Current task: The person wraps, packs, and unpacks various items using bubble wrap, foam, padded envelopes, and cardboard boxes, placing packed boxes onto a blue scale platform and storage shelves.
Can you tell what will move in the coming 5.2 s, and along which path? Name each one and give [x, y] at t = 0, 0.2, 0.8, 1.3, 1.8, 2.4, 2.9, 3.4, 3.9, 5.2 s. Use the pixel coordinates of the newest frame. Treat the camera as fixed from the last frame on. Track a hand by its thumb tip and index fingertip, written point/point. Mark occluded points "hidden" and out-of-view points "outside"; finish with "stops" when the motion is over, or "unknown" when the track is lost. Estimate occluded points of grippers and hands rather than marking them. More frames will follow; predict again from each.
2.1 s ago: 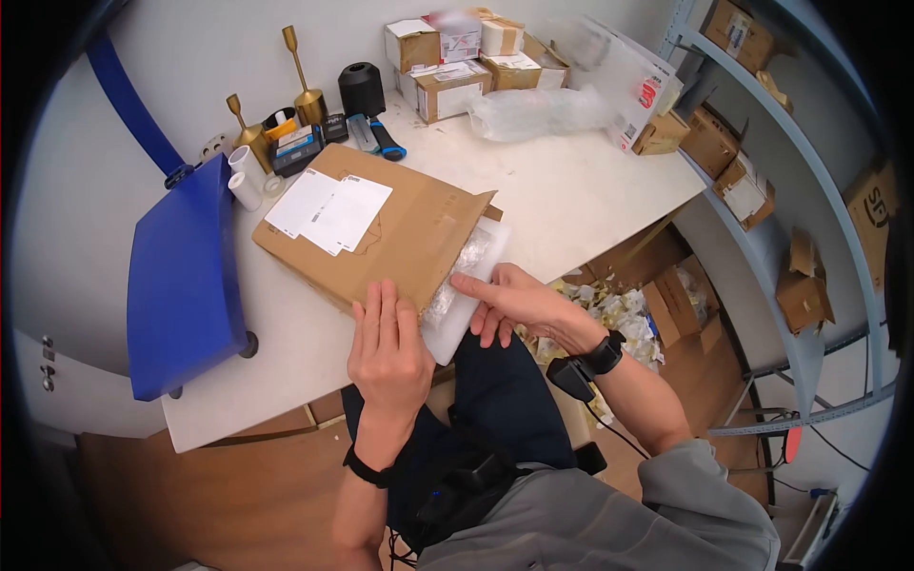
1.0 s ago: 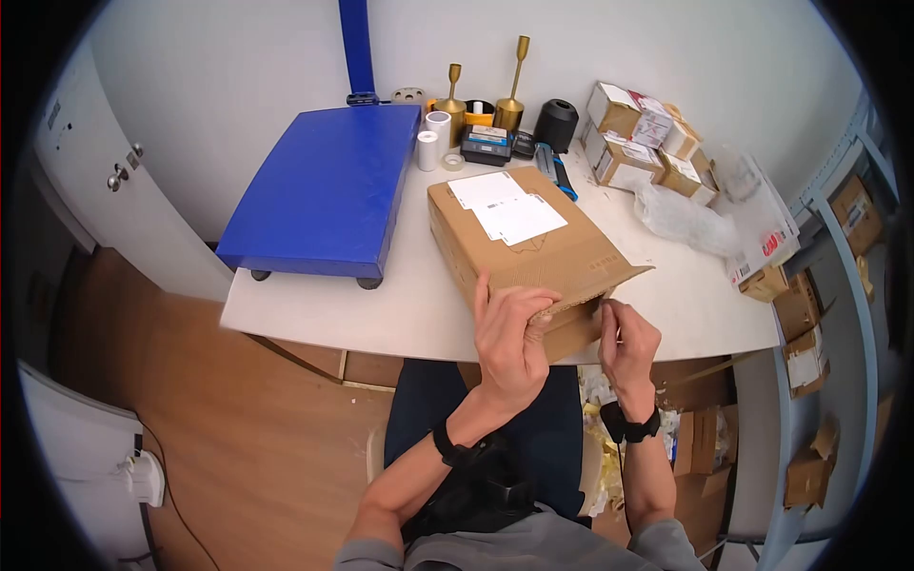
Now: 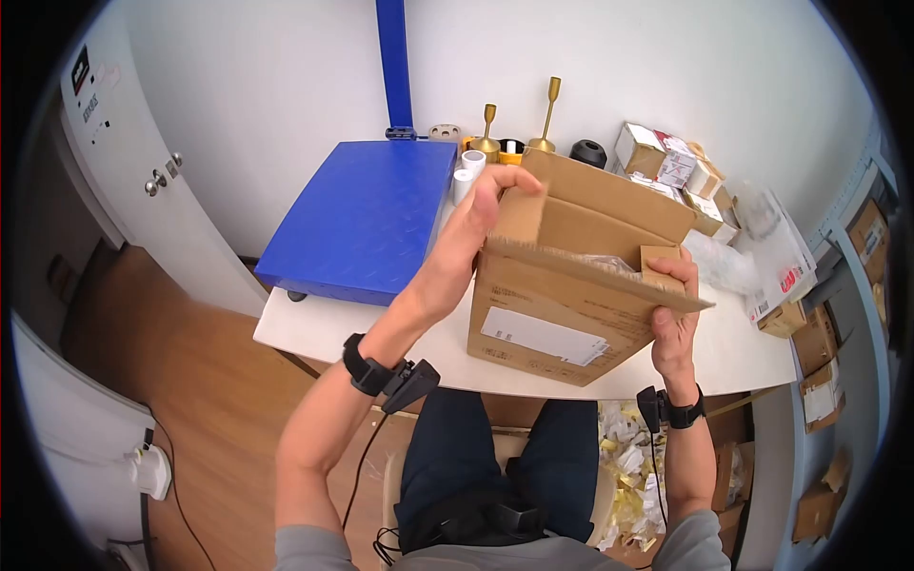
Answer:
brown cardboard box with white labels: [578, 278] [578, 274] [358, 166] [340, 184] stops
left hand: [491, 191]/[534, 187] [536, 266]/[527, 187] [253, 142]/[267, 143] [248, 194]/[259, 204] [245, 201]/[258, 209] [382, 325]/[390, 312] [491, 334]/[477, 348] [461, 309]/[451, 335] [453, 306]/[449, 334] [450, 306]/[444, 336]
right hand: [655, 311]/[651, 263] [660, 274]/[651, 237] [634, 312]/[638, 291] [629, 337]/[634, 319] [626, 337]/[630, 321] [627, 338]/[621, 333] [654, 339]/[629, 345] [645, 336]/[630, 344] [638, 339]/[626, 345] [709, 284]/[718, 261]

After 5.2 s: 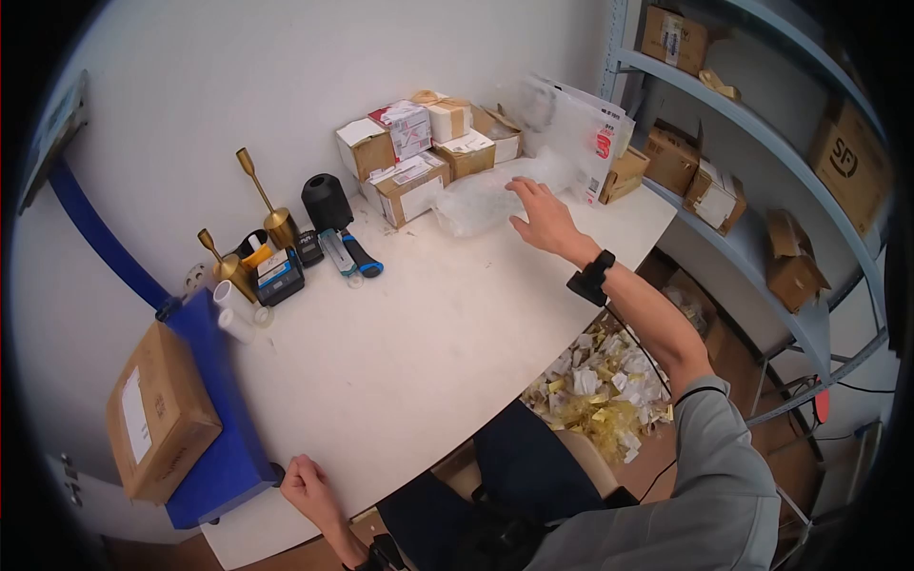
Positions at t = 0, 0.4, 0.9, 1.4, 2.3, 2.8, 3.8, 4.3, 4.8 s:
left hand: [298, 454]/[317, 480] [297, 455]/[316, 480] [309, 456]/[320, 479] [317, 457]/[324, 478] stops
right hand: [516, 218]/[511, 189] [506, 202]/[486, 170] [596, 375]/[586, 358] [641, 481]/[635, 468] [632, 502]/[625, 488] [626, 503]/[616, 491] [627, 516]/[610, 502] [614, 527]/[597, 506] [609, 534]/[596, 511]

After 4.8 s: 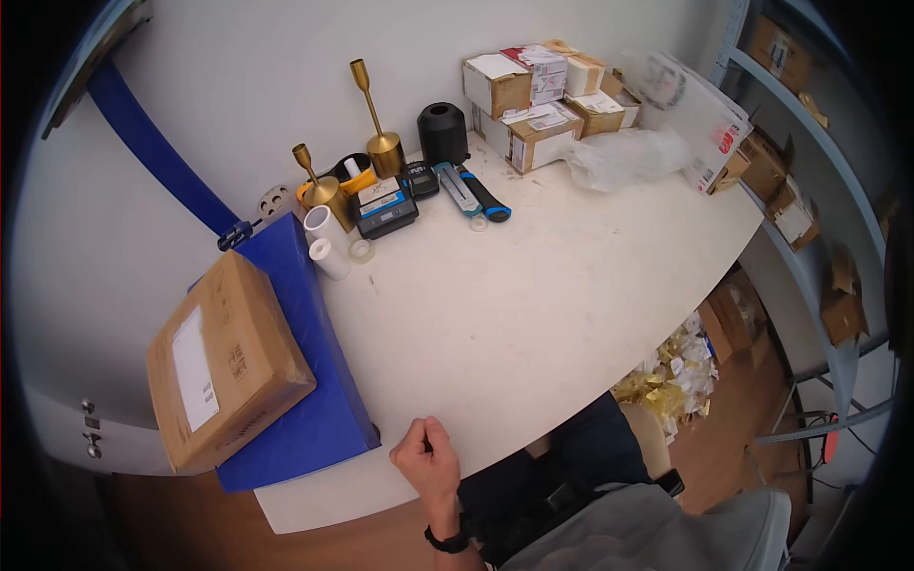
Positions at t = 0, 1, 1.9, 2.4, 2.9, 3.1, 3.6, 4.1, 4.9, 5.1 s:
right hand: [651, 513]/[645, 490] [656, 529]/[653, 508] [658, 516]/[653, 499] [666, 502]/[661, 486] [668, 492]/[663, 480] [668, 485]/[661, 478] [671, 467]/[673, 465] [673, 506]/[677, 505] [658, 517]/[662, 515] [656, 512]/[660, 511]

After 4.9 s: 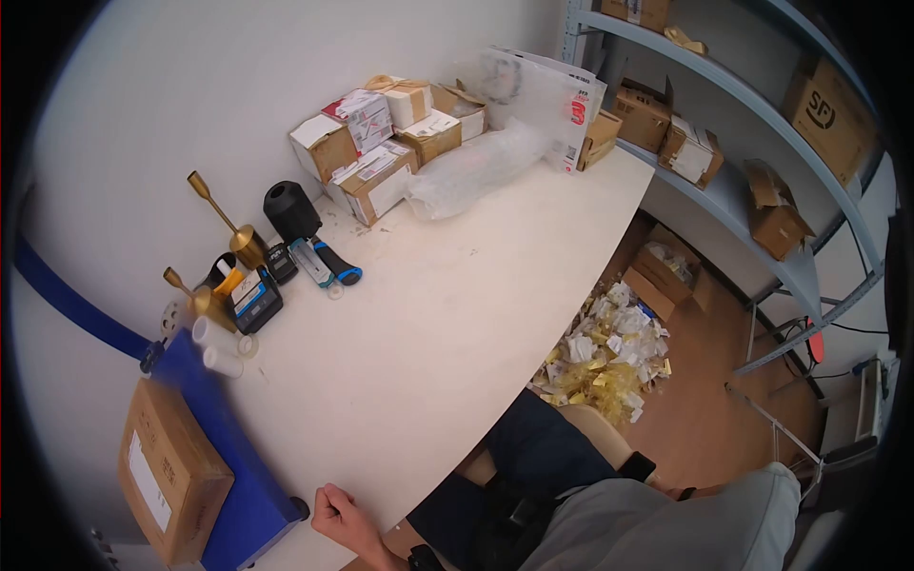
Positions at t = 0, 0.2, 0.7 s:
right hand: [641, 499]/[646, 495] [635, 496]/[641, 492] [626, 455]/[633, 451]

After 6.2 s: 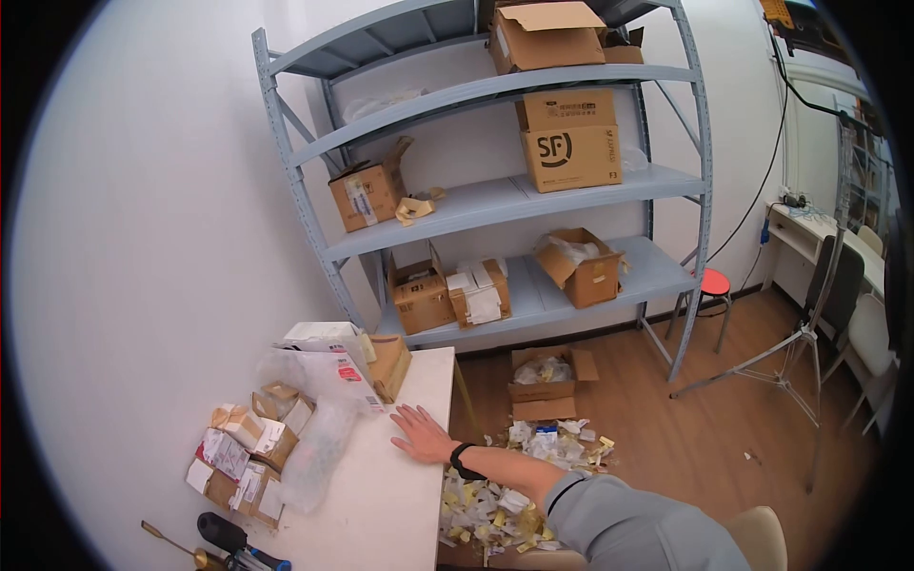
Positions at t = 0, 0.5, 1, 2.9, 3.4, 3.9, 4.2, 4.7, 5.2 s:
long Studio Flash cardboard box: [546, 39] [546, 39] [546, 39] [546, 39] [546, 39] hidden hidden hidden [519, 46]

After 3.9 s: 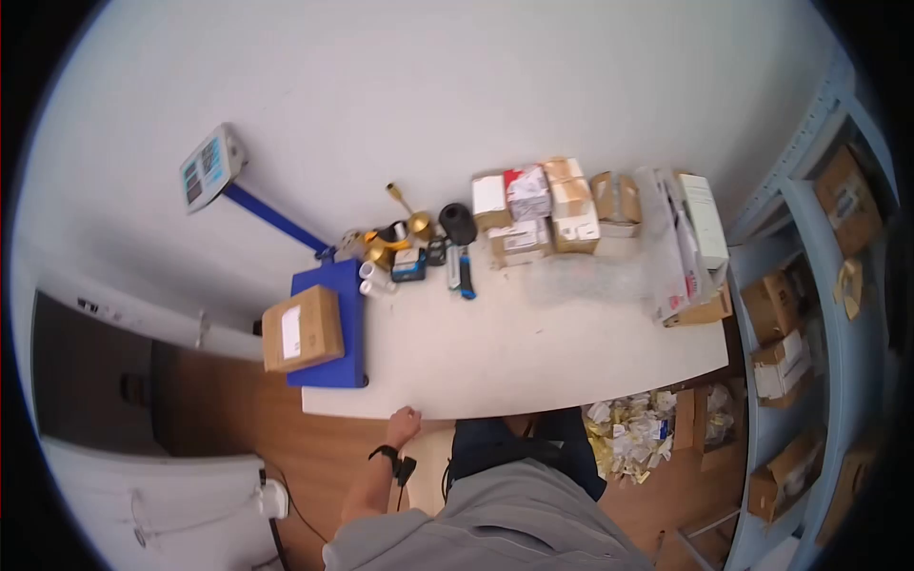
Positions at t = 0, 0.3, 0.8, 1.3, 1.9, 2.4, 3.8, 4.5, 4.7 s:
long Studio Flash cardboard box: hidden hidden hidden hidden hidden hidden [518, 284] [485, 357] [485, 359]
left hand: [416, 414]/[414, 417] [425, 446]/[426, 452] [409, 433]/[410, 434] [466, 361]/[464, 364] [753, 418]/[747, 419] [849, 464]/[844, 442] [430, 375]/[448, 341] [470, 445]/[471, 421] [479, 444]/[479, 428]
right hand: [751, 83]/[763, 62] [759, 66]/[767, 44] unknown

